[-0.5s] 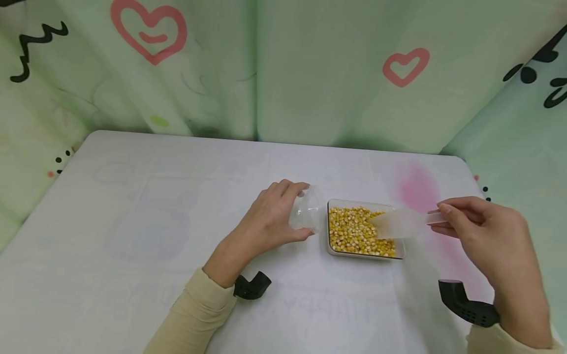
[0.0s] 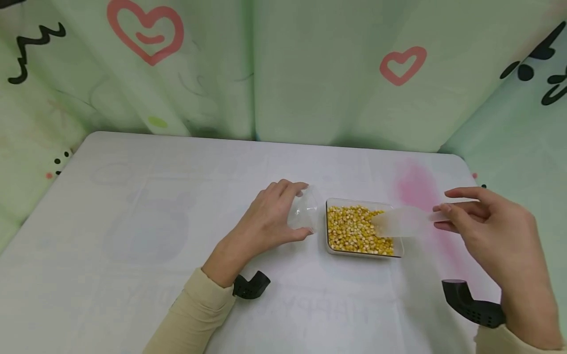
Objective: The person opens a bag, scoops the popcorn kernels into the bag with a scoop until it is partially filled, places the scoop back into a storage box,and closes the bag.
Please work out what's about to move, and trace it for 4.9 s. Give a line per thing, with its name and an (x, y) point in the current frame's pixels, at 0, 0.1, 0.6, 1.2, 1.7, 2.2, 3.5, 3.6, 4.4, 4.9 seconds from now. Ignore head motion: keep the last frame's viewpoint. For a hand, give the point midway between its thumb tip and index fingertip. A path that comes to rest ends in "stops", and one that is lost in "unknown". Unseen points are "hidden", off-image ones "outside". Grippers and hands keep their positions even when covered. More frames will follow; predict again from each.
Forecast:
translucent plastic scoop: (408, 221) (408, 221) (414, 220) (402, 228) (401, 227) (400, 227) (389, 226) (389, 226) (384, 226) (383, 226)
right hand: (447, 198) (447, 198) (451, 200) (433, 209) (434, 212) (431, 211) (417, 214) (416, 215) stops

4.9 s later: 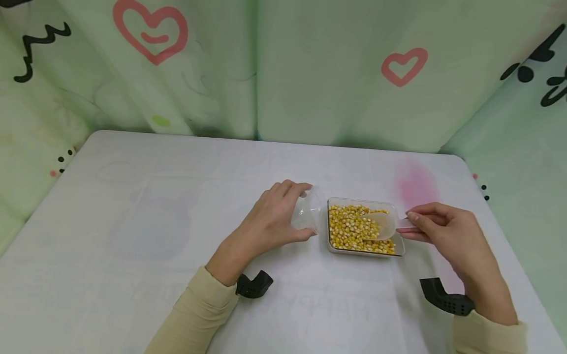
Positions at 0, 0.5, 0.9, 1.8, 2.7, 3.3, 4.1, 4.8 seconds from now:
translucent plastic scoop: (384, 225) (380, 226) (371, 225) (374, 225) (376, 222) (376, 223) (375, 220) (375, 218)
right hand: (412, 214) (408, 214) (400, 214) (403, 214) (410, 214) (413, 215) (416, 214) (419, 212)

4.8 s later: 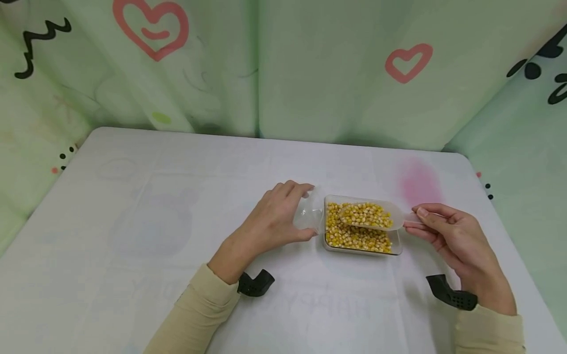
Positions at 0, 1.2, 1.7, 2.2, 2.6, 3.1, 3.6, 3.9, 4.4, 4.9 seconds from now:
translucent plastic scoop: (377, 216) (364, 216) (358, 217) (358, 218) (357, 218) (359, 217) (364, 216) (372, 215) (389, 207) (389, 213)
clear plastic bag: (307, 211) (312, 221) (313, 222) (313, 223) (313, 223) (313, 223) (313, 223) (312, 223) (310, 220) (309, 220)
left hand: (321, 209) (327, 217) (329, 218) (331, 219) (331, 219) (330, 219) (329, 220) (327, 223) (325, 218) (327, 217)
right hand: (422, 211) (409, 208) (404, 208) (403, 207) (405, 207) (406, 207) (412, 206) (423, 204) (441, 198) (435, 201)

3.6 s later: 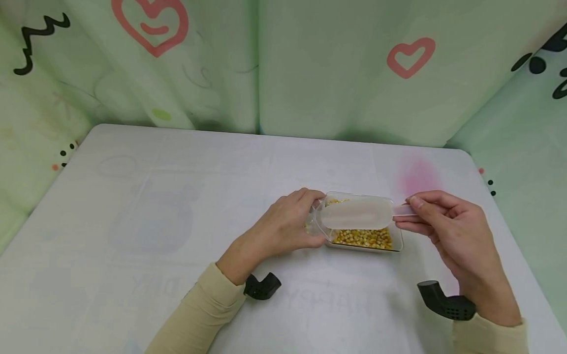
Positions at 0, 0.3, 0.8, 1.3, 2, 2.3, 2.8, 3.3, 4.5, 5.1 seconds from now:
translucent plastic scoop: (365, 213) (374, 212) (391, 204) (391, 210) (389, 214) (393, 215) (390, 220) (401, 216) (394, 215) (386, 216)
right hand: (414, 203) (425, 201) (443, 195) (437, 198) (432, 201) (436, 200) (429, 208) (443, 205) (430, 202) (419, 205)

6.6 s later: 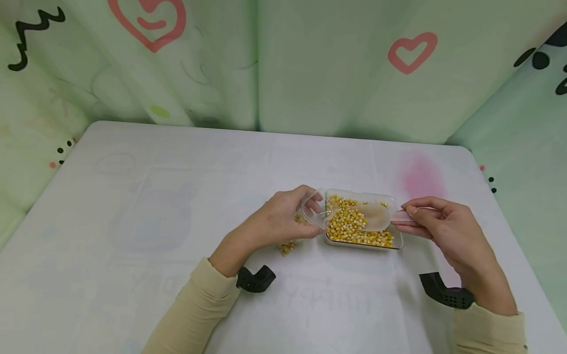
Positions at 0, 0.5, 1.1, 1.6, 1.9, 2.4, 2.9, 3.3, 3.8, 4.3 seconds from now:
translucent plastic scoop: (376, 216) (375, 216) (374, 216) (376, 215) (377, 215) (377, 215) (377, 214) (377, 213) (380, 209) (383, 206)
right hand: (409, 208) (408, 208) (407, 208) (409, 206) (412, 207) (415, 208) (419, 207) (421, 206) (427, 203) (433, 199)

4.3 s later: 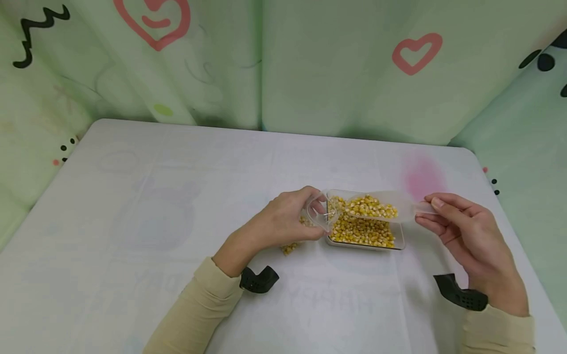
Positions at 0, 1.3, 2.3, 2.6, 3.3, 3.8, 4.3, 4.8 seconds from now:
translucent plastic scoop: (384, 206) (365, 209) (365, 209) (365, 209) (377, 207) (391, 203) (399, 203) (401, 209)
right hand: (435, 200) (421, 200) (419, 201) (420, 201) (433, 198) (449, 195) (456, 195) (454, 197)

